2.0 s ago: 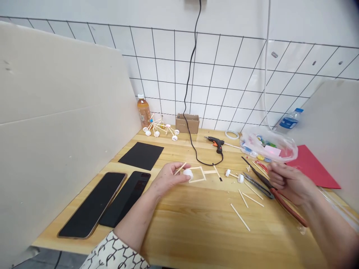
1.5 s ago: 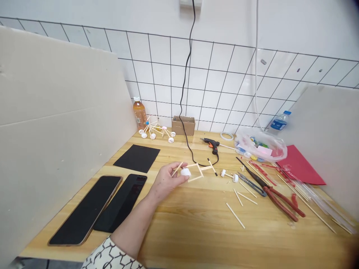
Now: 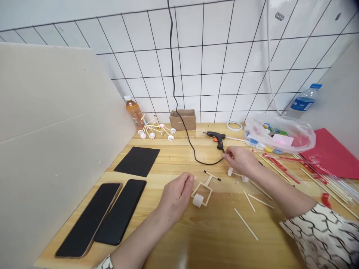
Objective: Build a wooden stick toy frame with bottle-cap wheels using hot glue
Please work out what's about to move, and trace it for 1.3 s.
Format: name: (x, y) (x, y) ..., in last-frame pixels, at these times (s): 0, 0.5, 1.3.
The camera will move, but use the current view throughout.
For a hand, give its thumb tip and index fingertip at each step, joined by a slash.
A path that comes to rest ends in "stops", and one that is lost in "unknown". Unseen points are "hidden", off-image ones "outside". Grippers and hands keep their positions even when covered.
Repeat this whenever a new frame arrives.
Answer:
left hand: (194, 177)/(195, 187) (193, 177)/(196, 178) (198, 180)/(201, 181)
right hand: (224, 154)/(226, 157) (218, 142)/(221, 140) (221, 136)/(221, 141)

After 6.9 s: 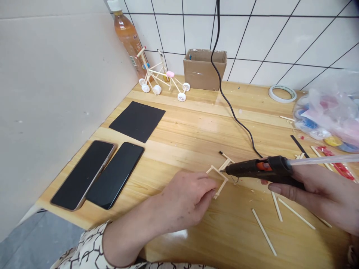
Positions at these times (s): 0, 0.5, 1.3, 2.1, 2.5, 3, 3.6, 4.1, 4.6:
black hot glue gun: (265, 169) (264, 169) (264, 168) (266, 168) (267, 168) (272, 162) (270, 162) stops
short wooden stick: hidden hidden hidden hidden hidden (211, 171) (225, 172) stops
left hand: (213, 192)/(215, 200) (212, 191)/(216, 198) (211, 191)/(216, 198) (212, 190)/(215, 199) (212, 190)/(217, 198) (215, 173)/(220, 174) (218, 172)/(224, 177) stops
right hand: (268, 187)/(267, 177) (268, 187)/(261, 174) (269, 187)/(254, 170) unknown

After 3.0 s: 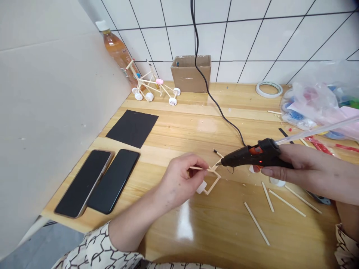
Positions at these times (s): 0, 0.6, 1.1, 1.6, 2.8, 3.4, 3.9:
black hot glue gun: (256, 155) (256, 155) (256, 156) (255, 155) (255, 152) (262, 142) (252, 115)
short wooden stick: (201, 169) (214, 168) (215, 167) (213, 168) (215, 162) hidden hidden
right hand: (259, 167)/(259, 169) (258, 168)/(251, 166) (258, 169)/(254, 170) (259, 168)/(250, 164) (257, 165)/(247, 159) (260, 158)/(244, 144) (249, 123)/(256, 126)

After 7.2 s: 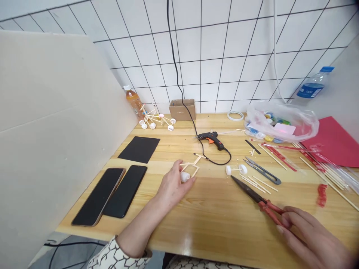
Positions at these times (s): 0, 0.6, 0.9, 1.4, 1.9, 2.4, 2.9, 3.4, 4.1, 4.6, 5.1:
wooden stick frame with bottle-cap wheel: (191, 167) (194, 177) stops
red-handled pliers: hidden (208, 181) (206, 180) (194, 175) (199, 176) (200, 173) (200, 172) (201, 172) (201, 172) (200, 173) (203, 175)
short wooden stick: (186, 166) (188, 175) (191, 178) (193, 179) (191, 179) (193, 177) hidden hidden hidden (191, 179) (191, 179)
left hand: (193, 178)/(183, 162) (192, 190)/(187, 173) (194, 193)/(189, 174) (196, 198)/(190, 177) (189, 183)/(188, 172) (189, 182)/(195, 175) (192, 178)/(196, 179) (190, 178)/(196, 179) (190, 178)/(197, 180) (187, 181)/(193, 170) (181, 175)/(187, 173)

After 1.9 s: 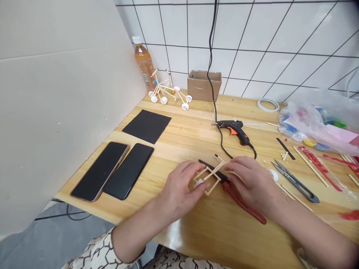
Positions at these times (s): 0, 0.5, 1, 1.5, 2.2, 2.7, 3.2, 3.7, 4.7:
red-handled pliers: (224, 180) (220, 175) (219, 173) (219, 174) (219, 174) (219, 174) (224, 179) (226, 179) (229, 182)
left hand: (206, 183)/(207, 168) (206, 181)/(215, 175) (211, 177)/(215, 178) (209, 176)/(215, 178) (209, 177)/(215, 179) (204, 179)/(214, 168) (197, 170)/(204, 168) (202, 176)/(201, 179) (218, 156)/(215, 159)
right hand: (230, 174)/(223, 174) (233, 187)/(221, 183) (232, 187)/(218, 179) (232, 187)/(218, 181) (231, 186)/(218, 181) (232, 186)/(220, 180) (237, 184)/(228, 181) (239, 189)/(231, 189) (305, 151)/(296, 153)

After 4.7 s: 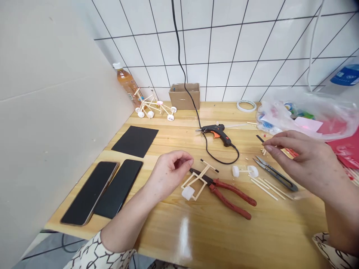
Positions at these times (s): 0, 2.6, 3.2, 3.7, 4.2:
short wooden stick: hidden (263, 184) (258, 181) (251, 186) (240, 179)
left hand: (195, 161)/(195, 164) (187, 153)/(184, 153) (186, 153)/(186, 153) (188, 155)/(188, 155) (189, 156)/(190, 154)
right hand: (267, 146)/(263, 148) (279, 192)/(281, 201) (272, 189)/(276, 202) (260, 194)/(265, 202) (240, 185)/(247, 194)

